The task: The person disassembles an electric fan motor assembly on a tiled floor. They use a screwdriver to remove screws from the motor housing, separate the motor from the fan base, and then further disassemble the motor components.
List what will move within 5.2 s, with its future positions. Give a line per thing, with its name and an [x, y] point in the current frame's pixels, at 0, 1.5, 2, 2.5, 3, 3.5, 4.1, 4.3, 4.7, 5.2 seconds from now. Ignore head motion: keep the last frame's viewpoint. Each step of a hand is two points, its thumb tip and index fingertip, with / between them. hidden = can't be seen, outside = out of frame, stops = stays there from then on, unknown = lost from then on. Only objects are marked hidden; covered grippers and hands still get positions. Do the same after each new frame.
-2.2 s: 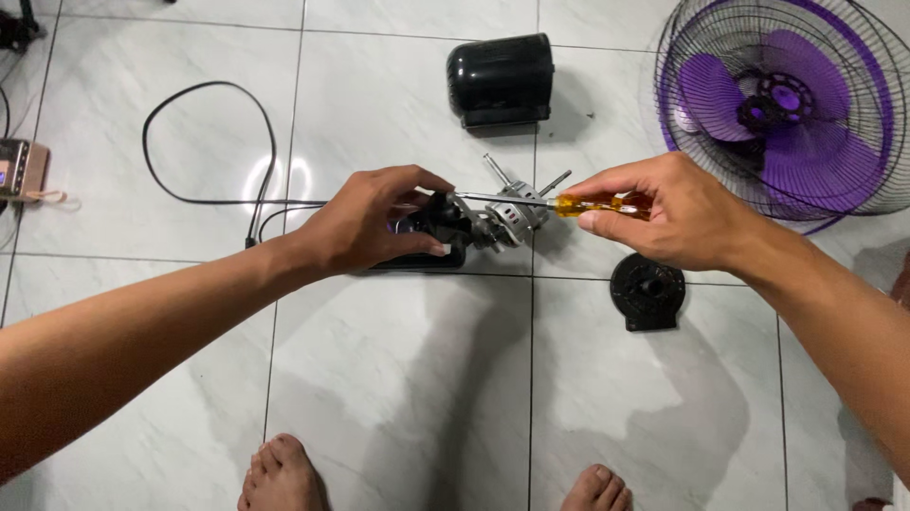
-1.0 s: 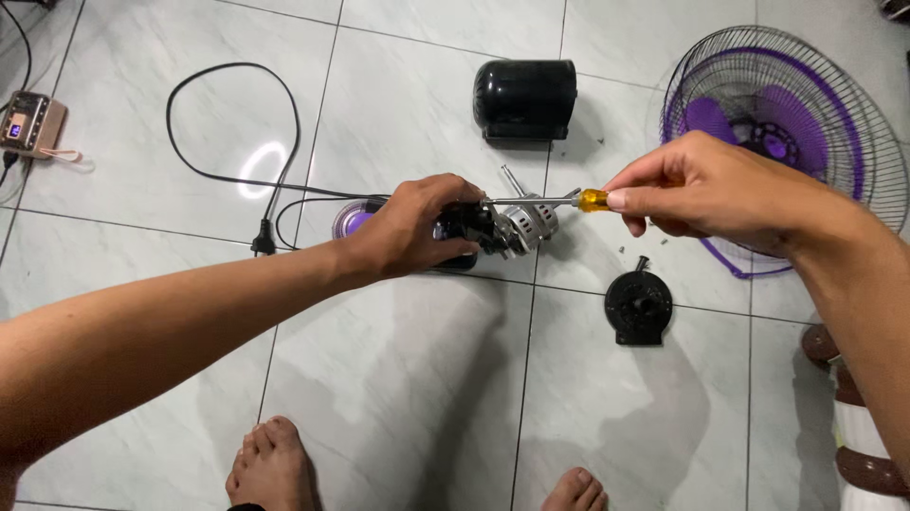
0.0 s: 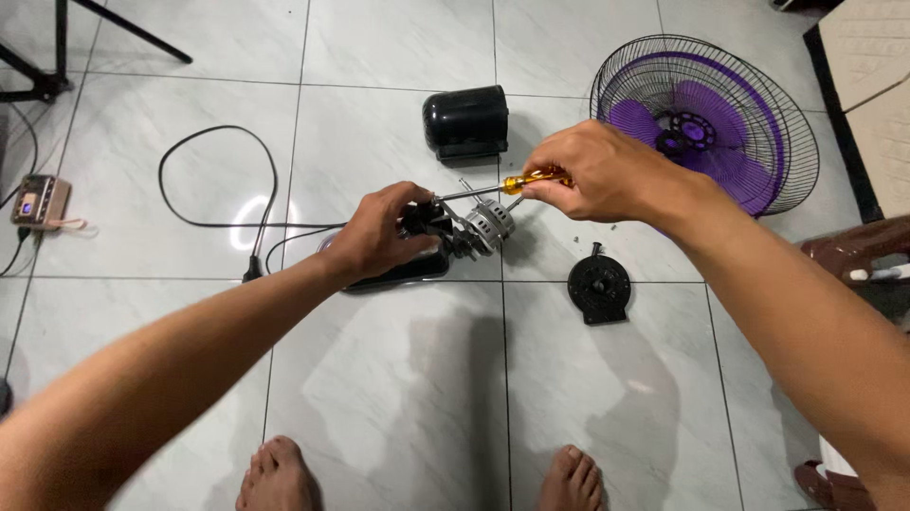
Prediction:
orange-handled screwdriver: [509, 186] [514, 153] [514, 155] [513, 131] [511, 131] [516, 133] stops
black and purple fan base: [391, 260] [388, 244] [383, 243] [382, 236] stops
left hand: [434, 243]/[429, 206] [437, 213]/[421, 174] stops
right hand: [525, 197]/[528, 183] [590, 142]/[602, 115] [598, 137]/[606, 112] [601, 93]/[602, 75] [596, 77]/[601, 67] [604, 81]/[605, 65] [597, 99]/[602, 74] [603, 76]/[605, 66] [602, 82]/[608, 62] [601, 103]/[609, 74]

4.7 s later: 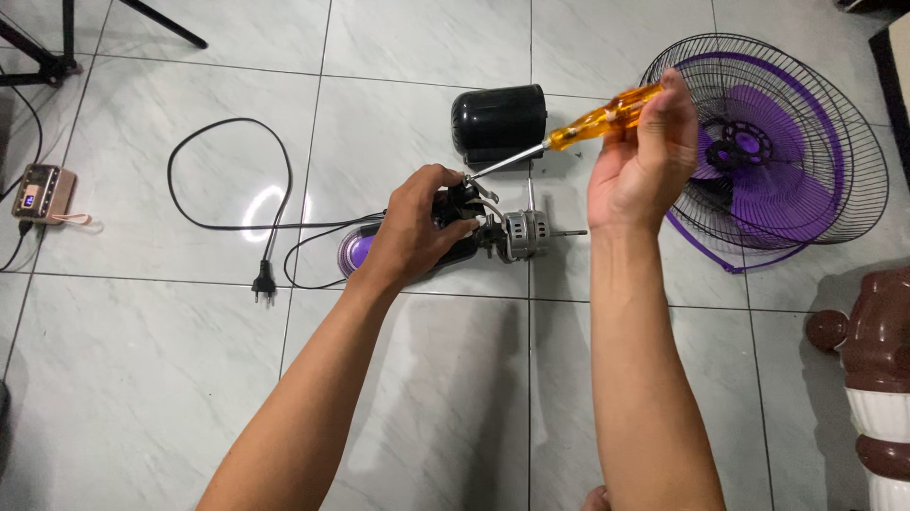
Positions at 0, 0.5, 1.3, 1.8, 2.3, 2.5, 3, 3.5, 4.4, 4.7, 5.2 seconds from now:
orange-handled screwdriver: [560, 138] [565, 139] [562, 140] [563, 148] [561, 145] [564, 147] [591, 145] [608, 197] [580, 263] stops
small metal screw: hidden hidden [469, 177] [471, 187] [475, 185] [476, 188] [472, 185] [473, 185] [476, 169] [526, 173] [569, 163]
left hand: [475, 225]/[460, 183] [475, 225]/[461, 182] [476, 223]/[461, 180] [470, 185]/[470, 186] [471, 187]/[471, 187] [473, 190]/[472, 188] [470, 187]/[468, 188] [471, 186]/[469, 189] [473, 171]/[472, 173] [518, 178]/[522, 166] [531, 146]/[541, 89]
right hand: [666, 92]/[672, 70] [663, 115]/[672, 83] [671, 108]/[668, 73] [648, 105]/[673, 75] [656, 125]/[664, 87] [632, 113]/[673, 75] [671, 120]/[701, 102] [632, 213]/[613, 205] [560, 293]/[593, 272] [559, 206]/[551, 205] [578, 160]/[579, 151]

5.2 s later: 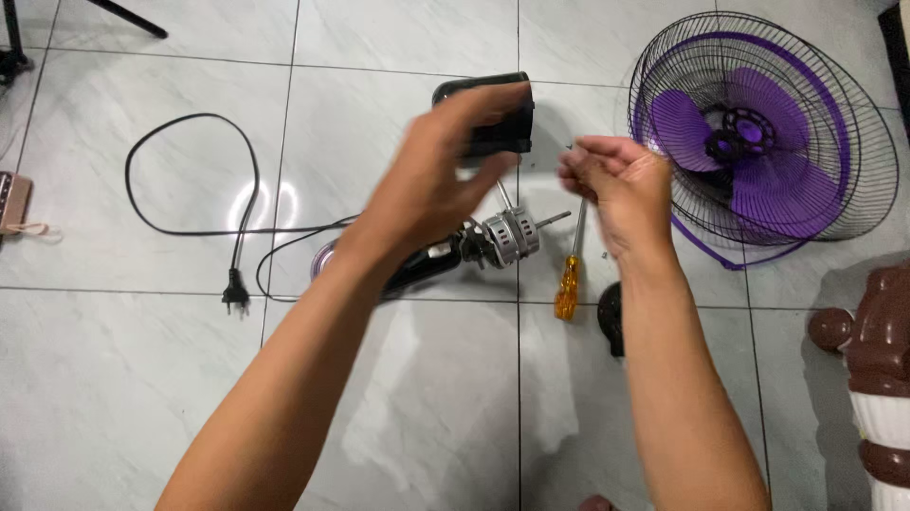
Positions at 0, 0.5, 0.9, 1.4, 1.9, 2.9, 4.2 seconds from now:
flat metal link arm: [471, 220] [471, 220] [471, 220] [458, 199] [576, 141] [565, 162] [579, 177]
left hand: [516, 156]/[525, 91] [433, 180]/[435, 159] [455, 251]/[430, 162] [449, 244]/[436, 196] [448, 245]/[431, 192] [424, 285]/[414, 193] [455, 293]/[435, 195]
right hand: [574, 156]/[576, 146] [553, 161]/[550, 158] [523, 166]/[513, 158] [460, 203]/[454, 190] [568, 148]/[567, 133] [566, 169]/[577, 160] [592, 257]/[589, 228]

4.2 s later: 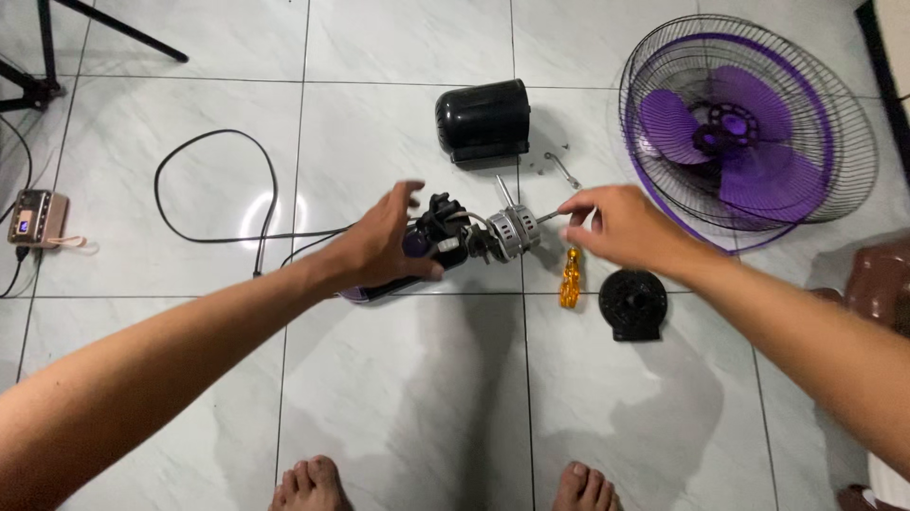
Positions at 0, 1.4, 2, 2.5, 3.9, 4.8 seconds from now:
silver fan motor: [512, 231] [506, 240] [501, 241] [500, 242] [508, 256] [511, 291]
black and purple fan base: [405, 257] [392, 244] [392, 241] [385, 246] stops
left hand: [441, 274]/[421, 187] [391, 279]/[399, 220] [395, 282]/[397, 219] [440, 322]/[453, 287] [476, 288]/[456, 254] [483, 278]/[508, 288]
right hand: [565, 238]/[563, 213] [524, 265]/[510, 220] [518, 269]/[508, 222] [515, 273]/[505, 217] [533, 277]/[509, 230] [544, 282]/[525, 260]

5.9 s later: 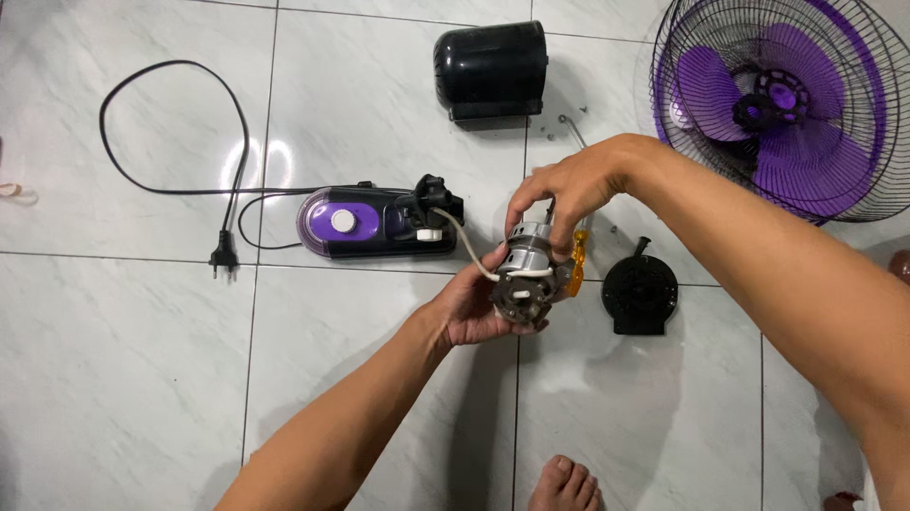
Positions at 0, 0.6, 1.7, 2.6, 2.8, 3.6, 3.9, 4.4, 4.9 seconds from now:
silver fan motor: [529, 274] [529, 272] [523, 236] [523, 228] [516, 222] [517, 222] [525, 216] stops
left hand: [501, 245]/[548, 270] [498, 225]/[557, 251] [489, 212]/[539, 222] [490, 205]/[541, 213] [485, 202]/[538, 208] [459, 223]/[529, 231] [466, 273]/[499, 288] [500, 270]/[499, 270] [502, 270]/[503, 270]
right hand: [567, 262]/[514, 239] [570, 257]/[511, 233] [544, 241]/[529, 197] [544, 236]/[532, 180] [530, 264]/[531, 182] [522, 240]/[523, 191] [535, 221]/[528, 189] stops

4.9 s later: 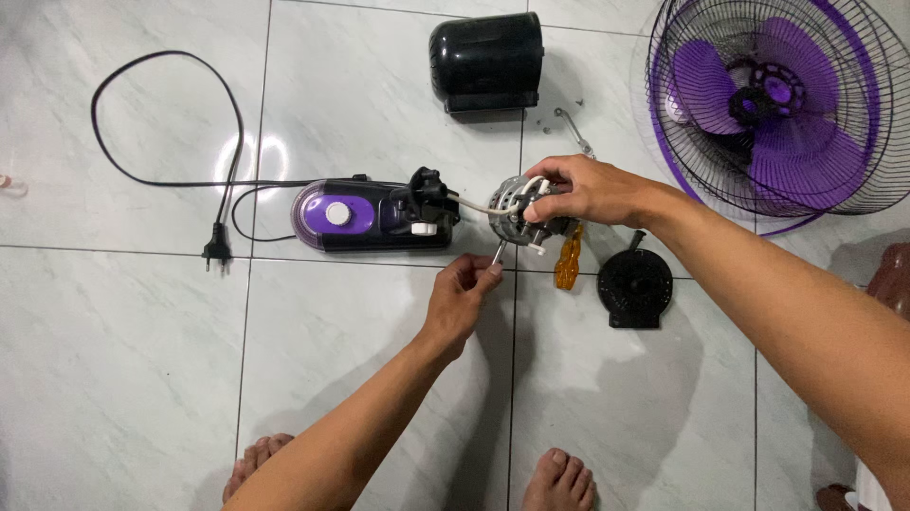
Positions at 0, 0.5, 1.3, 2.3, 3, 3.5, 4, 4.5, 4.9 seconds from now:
silver fan motor: [522, 210] [521, 211] [520, 214] [508, 220] [511, 214] [514, 212] [510, 212] [509, 211] [502, 212]
left hand: [501, 264]/[502, 264] [501, 254]/[516, 268] [501, 251]/[512, 269] [489, 248]/[489, 269] [468, 230]/[498, 267] [511, 269]/[481, 251] [526, 249]/[494, 243] [520, 251]/[515, 258] [509, 250]/[505, 256]
right hand: [532, 218]/[525, 187] [527, 223]/[527, 182] [527, 229]/[526, 183] [509, 234]/[514, 186] [510, 223]/[516, 181] [507, 222]/[520, 181] [501, 221]/[519, 183] [499, 216]/[520, 182] [488, 220]/[516, 183]

